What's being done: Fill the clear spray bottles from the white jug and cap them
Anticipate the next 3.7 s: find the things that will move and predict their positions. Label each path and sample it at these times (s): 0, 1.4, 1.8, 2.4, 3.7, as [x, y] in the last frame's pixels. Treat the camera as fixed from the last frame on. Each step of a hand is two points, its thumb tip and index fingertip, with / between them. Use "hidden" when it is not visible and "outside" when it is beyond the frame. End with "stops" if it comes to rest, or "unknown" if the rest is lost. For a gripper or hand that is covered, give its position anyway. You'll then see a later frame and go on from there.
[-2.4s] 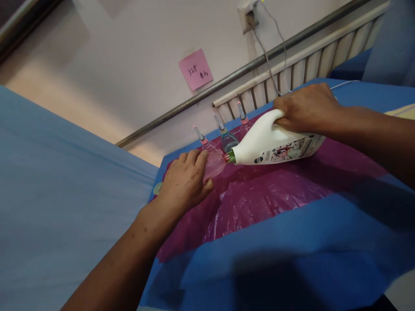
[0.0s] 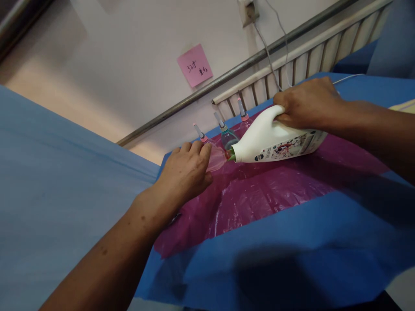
clear pinkish spray bottle: [217, 158] [217, 157] [218, 157] [219, 156] [220, 150]
left hand: [205, 172]/[209, 150] [203, 170]/[210, 149] [202, 168]/[210, 148] [202, 164]/[212, 147] [199, 155]/[216, 136]
right hand: [274, 116]/[280, 110] [275, 115]/[281, 109] [275, 115]/[282, 110] [274, 116]/[282, 110] [282, 108]/[287, 104]

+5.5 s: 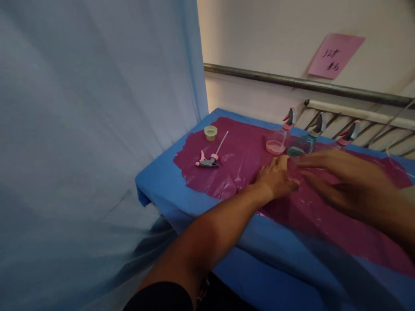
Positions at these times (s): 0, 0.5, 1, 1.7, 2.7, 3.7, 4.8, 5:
grey and pink spray head: [208, 162] [204, 163] [312, 87] [350, 115] [313, 136] [313, 139] [316, 139] [318, 140]
left hand: [300, 182]/[290, 161] [286, 177]/[287, 161] [291, 180]/[286, 161] [291, 178]/[283, 154] [290, 176]/[286, 152] [289, 177]/[286, 151] [297, 181]/[283, 156] [297, 182]/[282, 156]
right hand: [305, 177]/[298, 169] [212, 162]/[211, 165] [288, 118]/[291, 100] [325, 134]/[326, 128] [307, 148]/[298, 146] [308, 152]/[297, 145] [307, 155]/[301, 150] [307, 157]/[303, 151]

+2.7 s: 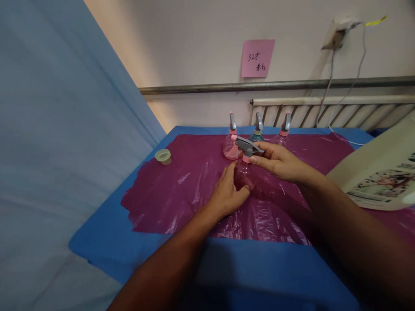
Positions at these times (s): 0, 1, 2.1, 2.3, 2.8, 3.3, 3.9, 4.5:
clear pinkish spray bottle: [244, 176] [245, 177] [247, 177] [248, 177] [248, 178] [249, 178] [251, 179] [253, 179]
grey and pink spray head: [246, 147] [246, 151] [248, 150] [250, 151] [249, 151] [249, 153] [249, 155] [251, 156]
left hand: [249, 186]/[240, 161] [248, 187]/[240, 160] [257, 188]/[240, 166] [258, 189]/[240, 166] [254, 184]/[242, 159] [258, 186]/[245, 158] [256, 186]/[246, 157] [256, 186]/[251, 160]
right hand: [247, 160]/[243, 156] [248, 164]/[241, 157] [247, 167]/[247, 159] [248, 169]/[250, 160] [250, 169]/[249, 163] [248, 170]/[248, 164] [250, 168]/[248, 159] [251, 168]/[250, 162]

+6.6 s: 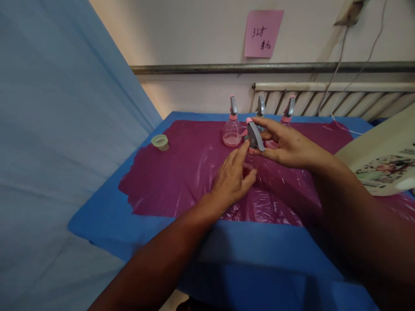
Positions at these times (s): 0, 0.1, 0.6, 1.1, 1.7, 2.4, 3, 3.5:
clear pinkish spray bottle: [250, 164] [251, 164] [252, 164] [252, 167] [245, 171] [222, 146] [198, 135] [195, 134]
grey and pink spray head: [254, 135] [255, 135] [255, 135] [254, 137] [253, 139] [225, 116] [192, 111] [189, 108]
left hand: [254, 171]/[250, 141] [254, 171]/[251, 141] [254, 171]/[251, 141] [255, 172]/[249, 143] [178, 165]/[173, 154] [152, 170]/[151, 161] [148, 169]/[153, 164] [143, 167]/[150, 164]
right hand: [254, 154]/[246, 120] [251, 153]/[245, 123] [251, 155]/[246, 121] [249, 156]/[247, 136] [247, 155]/[253, 150] [222, 132]/[230, 128] [193, 122]/[197, 120] [198, 130]/[203, 116]

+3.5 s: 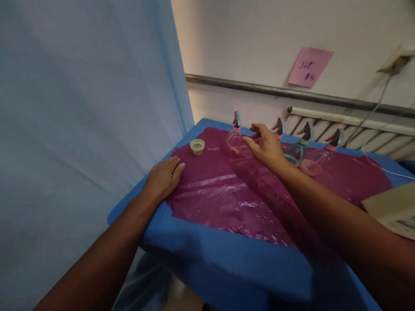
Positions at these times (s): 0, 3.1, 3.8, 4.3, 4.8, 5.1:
grey and pink spray head: [279, 126] [299, 161] [297, 159] stops
right hand: [244, 139]/[249, 126] [304, 182]/[306, 167] [290, 194]/[289, 174] stops

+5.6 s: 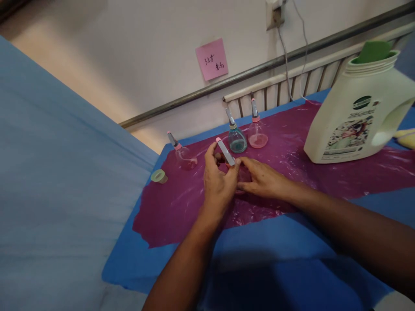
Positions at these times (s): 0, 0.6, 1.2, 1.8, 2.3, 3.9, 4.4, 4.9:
white jug with green spout: [356, 111] [356, 111] [356, 111] [356, 111] [356, 111] [356, 111] [357, 101] [318, 117]
clear pinkish spray bottle: [242, 177] [240, 177] [238, 178] [240, 179] [240, 180] [232, 173] [220, 182] [219, 181]
grey and pink spray head: [225, 152] [219, 147] [182, 159] [151, 207] [165, 211] stops
left hand: [237, 160]/[218, 141] [229, 155]/[210, 136] [200, 162]/[177, 145] [161, 205]/[153, 200] [168, 214]/[155, 204] [240, 185]/[224, 161] [229, 194]/[213, 169] [226, 193]/[210, 168]
right hand: [235, 185]/[232, 168] [235, 186]/[230, 164] [236, 185]/[232, 164] [237, 186]/[233, 165] [237, 187]/[234, 165] [378, 117]/[378, 115] [387, 88]/[383, 92] [343, 95]/[337, 93]

